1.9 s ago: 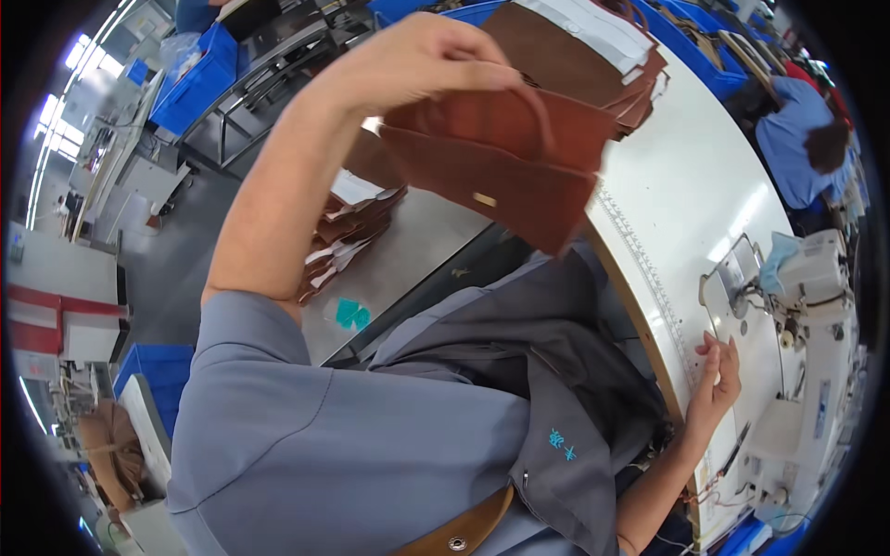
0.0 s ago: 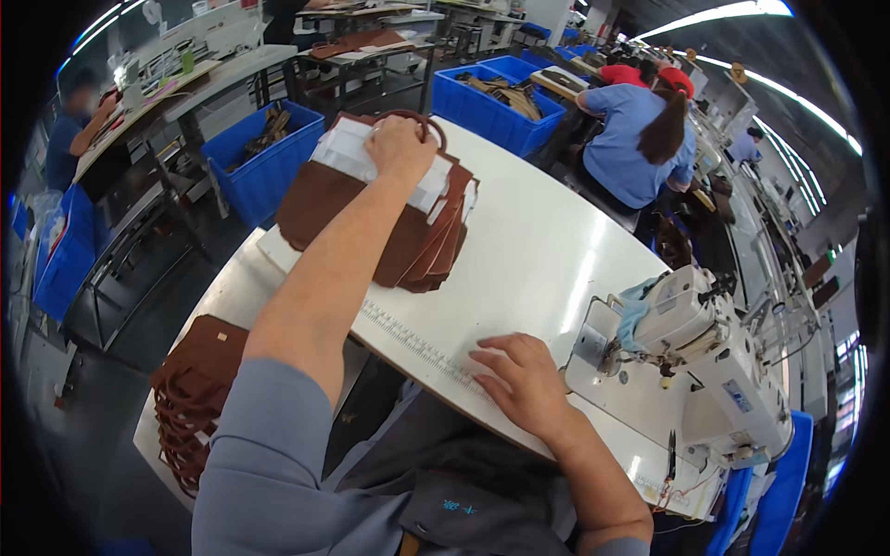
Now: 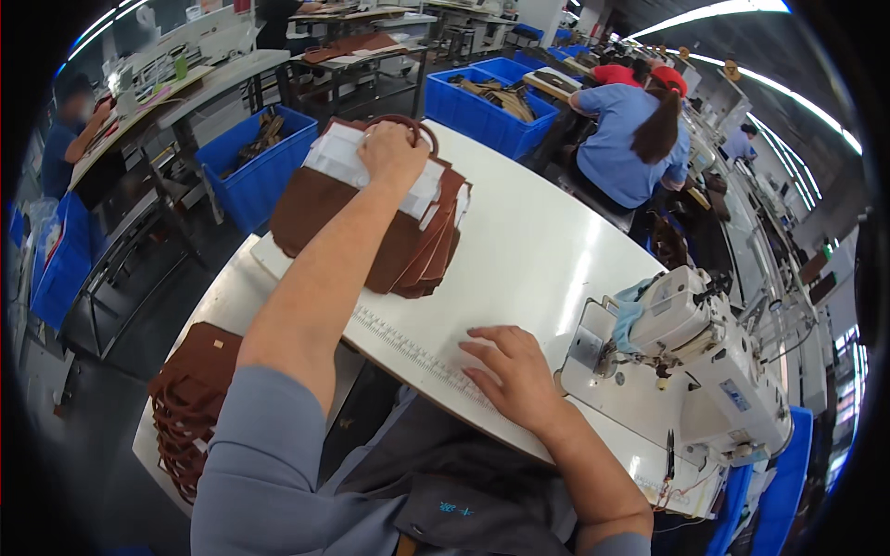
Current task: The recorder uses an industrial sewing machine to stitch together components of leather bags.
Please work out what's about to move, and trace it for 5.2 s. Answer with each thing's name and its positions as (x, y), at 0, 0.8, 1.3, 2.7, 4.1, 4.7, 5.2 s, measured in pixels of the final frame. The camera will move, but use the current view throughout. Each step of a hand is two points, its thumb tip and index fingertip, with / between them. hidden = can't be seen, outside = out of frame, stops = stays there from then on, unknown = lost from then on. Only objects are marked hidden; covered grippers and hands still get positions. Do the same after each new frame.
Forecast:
brown leather bag panel with handle: (359, 206) (292, 173) (506, 424) (503, 379) (503, 388) (500, 414) (530, 450)
left hand: (420, 145)/(411, 145) (238, 80)/(259, 121) (471, 358)/(459, 363) (545, 486)/(573, 410) (493, 327)/(505, 298) (549, 388)/(542, 377) (546, 424)/(540, 415)
right hand: (471, 374)/(467, 346) (391, 253)/(409, 206) (588, 367)/(536, 368) (558, 367)/(541, 366) (549, 385)/(563, 369) (549, 397)/(555, 392) (558, 432)/(563, 427)

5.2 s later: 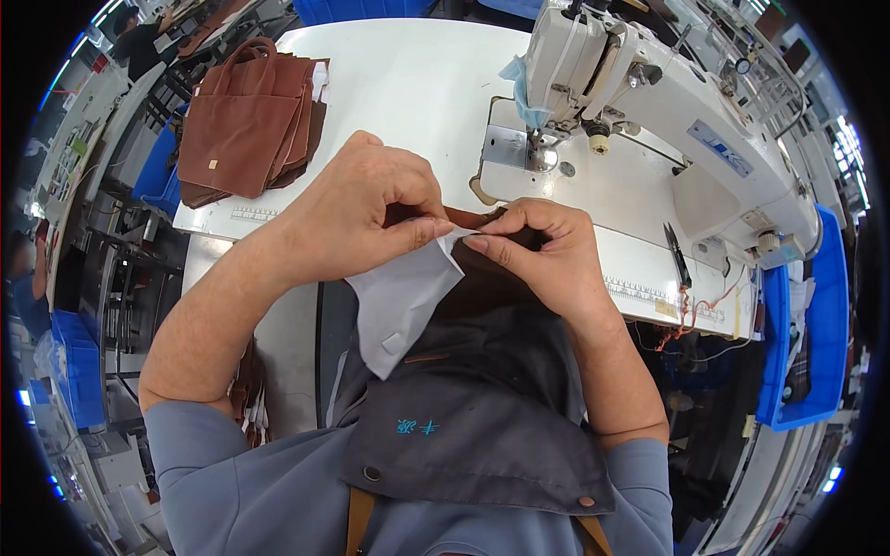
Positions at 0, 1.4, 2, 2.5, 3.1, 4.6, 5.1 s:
brown leather bag panel with handle: (431, 278) (455, 286) (420, 291) (361, 237) (423, 232) (430, 235) (451, 197)
left hand: (437, 237)/(426, 230) (455, 244)/(438, 242) (393, 246)/(390, 241) (374, 146)/(379, 141) (497, 199)/(501, 198) (484, 203)/(501, 192) (507, 162)/(520, 154)
right hand: (472, 246)/(481, 240) (494, 250)/(509, 248) (438, 253)/(440, 238) (401, 219)/(391, 198) (514, 243)/(505, 233) (518, 229)/(514, 224) (546, 189)/(532, 181)

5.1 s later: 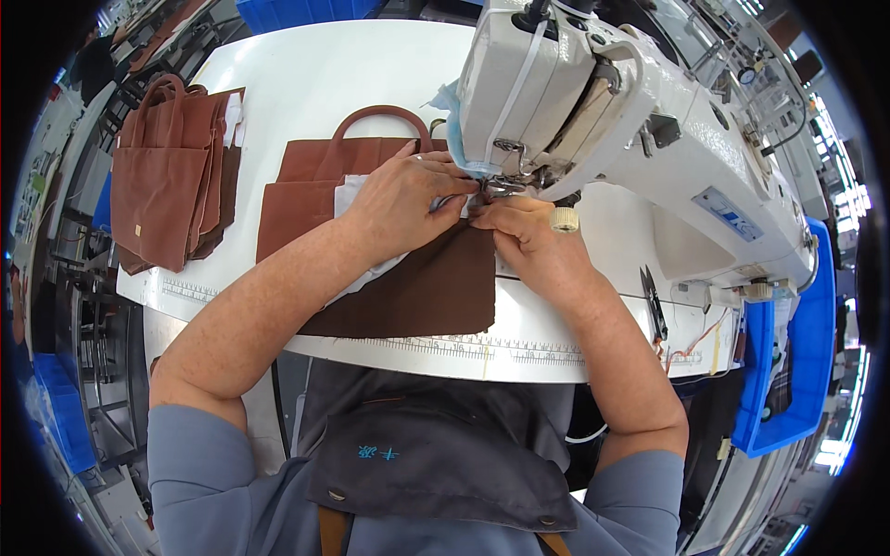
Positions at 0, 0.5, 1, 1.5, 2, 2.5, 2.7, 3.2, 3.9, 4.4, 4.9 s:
brown leather bag panel with handle: (387, 250) (390, 250) (391, 251) (391, 253) (390, 249) (392, 232) (396, 243) (375, 193) (391, 124) (406, 119) (418, 111)
left hand: (452, 203)/(468, 190) (456, 199)/(471, 185) (455, 197)/(464, 188) (452, 198)/(462, 188) (455, 197)/(464, 187) (456, 180)/(464, 165) (461, 187)/(465, 161) (461, 255)/(471, 214) (435, 213)/(451, 180) (471, 210)/(472, 191) (470, 199)/(470, 179)
right hand: (500, 232)/(483, 223) (493, 238)/(483, 225) (501, 235)/(484, 225) (491, 237)/(484, 226) (493, 234)/(489, 224) (502, 221)/(496, 212) (506, 224)/(496, 209) (506, 221)/(498, 205) (510, 211)/(498, 201) (507, 226)/(498, 212) (511, 218)/(500, 203)

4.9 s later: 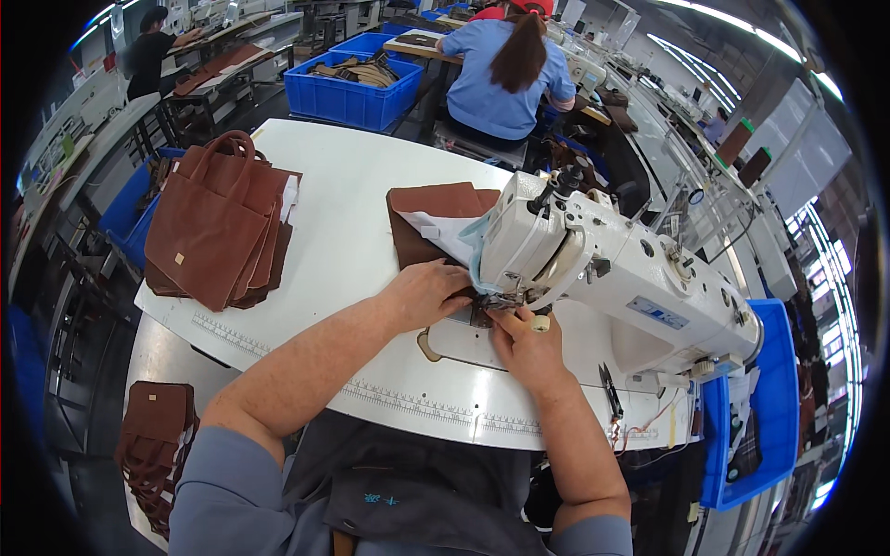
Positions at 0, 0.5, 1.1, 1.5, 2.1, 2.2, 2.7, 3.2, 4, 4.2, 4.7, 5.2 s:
brown leather bag panel with handle: (438, 234) (436, 225) (354, 355) (364, 406) (370, 410) (373, 419) (379, 421) (385, 441) (435, 453) (434, 457) (443, 454) (449, 418)
left hand: (469, 308)/(469, 293) (469, 274)/(455, 275) (336, 406)/(309, 404) (331, 385)/(338, 326) (314, 365)/(328, 364) (347, 398)/(348, 411) (374, 345)/(371, 314) (392, 375)/(389, 362) (423, 437)/(401, 428) (422, 439)/(390, 434) (439, 427)/(416, 415) (465, 336)/(463, 322)
right hand: (498, 326)/(492, 313) (499, 324)/(493, 312) (496, 321)/(490, 309) (418, 354)/(426, 316) (397, 384)/(422, 314) (408, 381)/(428, 315) (417, 386)/(422, 319) (464, 374)/(458, 341) (469, 441)/(475, 432) (464, 443)/(478, 440) (474, 428)/(489, 419) (496, 349)/(499, 344)

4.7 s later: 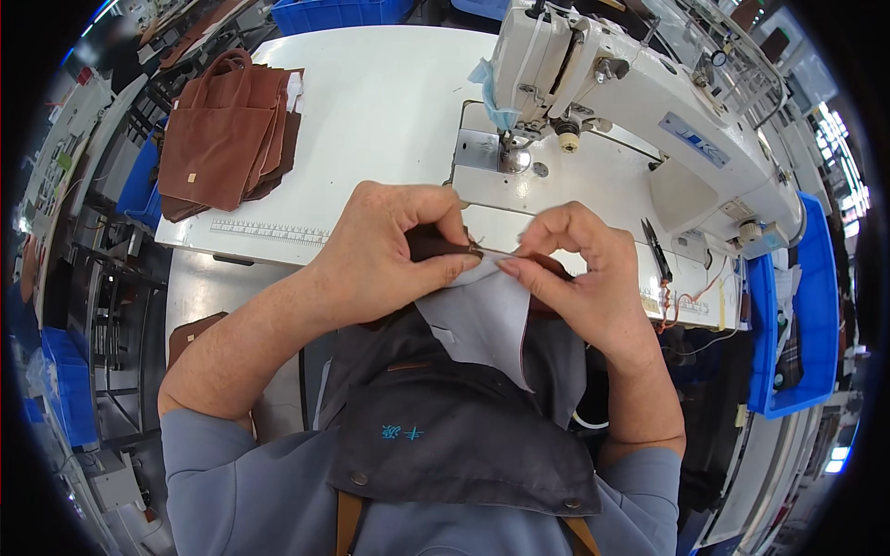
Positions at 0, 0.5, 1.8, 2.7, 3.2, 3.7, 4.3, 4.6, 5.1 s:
brown leather bag panel with handle: (476, 299) (485, 281) (490, 257) (414, 171) (410, 161) (413, 152) (412, 144) (415, 141) (413, 135)
left hand: (469, 266)/(440, 252) (493, 190)/(489, 176) (487, 152)/(487, 145) (495, 190)/(489, 150) (474, 195)/(492, 165) (474, 196)/(495, 169) (489, 170)/(493, 164) (485, 174)/(491, 168) (487, 167)/(489, 165)
right hand: (509, 264)/(524, 253) (528, 198)/(531, 195) (527, 179)/(523, 169) (509, 194)/(501, 175) (503, 209)/(511, 177) (507, 201)/(513, 171) (507, 179)/(514, 168) (512, 180)/(515, 173) (517, 180)/(516, 168)

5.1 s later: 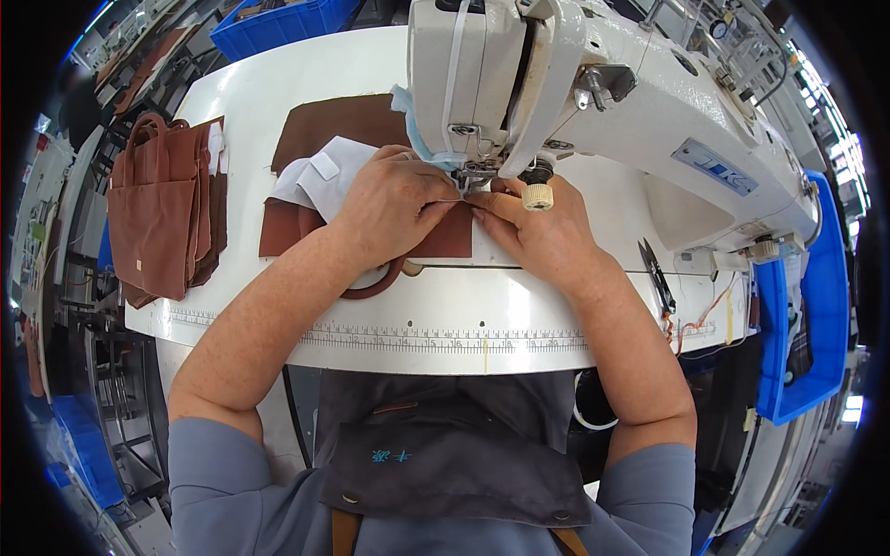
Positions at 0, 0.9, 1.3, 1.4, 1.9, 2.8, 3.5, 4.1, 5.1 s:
brown leather bag panel with handle: (350, 181) (351, 174) (351, 174) (351, 173) (348, 175) (336, 309) (380, 398) (159, 402) (195, 425)
left hand: (446, 204)/(448, 201) (442, 196)/(447, 193) (443, 197)/(447, 192) (443, 197)/(448, 192) (441, 198)/(444, 194) (384, 252)/(376, 243) (314, 427)/(270, 372) (126, 388)/(123, 378) (145, 229)/(137, 212)
right hand: (484, 216)/(481, 201) (544, 162)/(524, 180) (545, 151)/(522, 175) (546, 151)/(521, 174) (544, 150)/(521, 169) (499, 227)/(492, 219) (330, 384)/(325, 369) (377, 315)/(376, 301) (389, 314)/(383, 312)

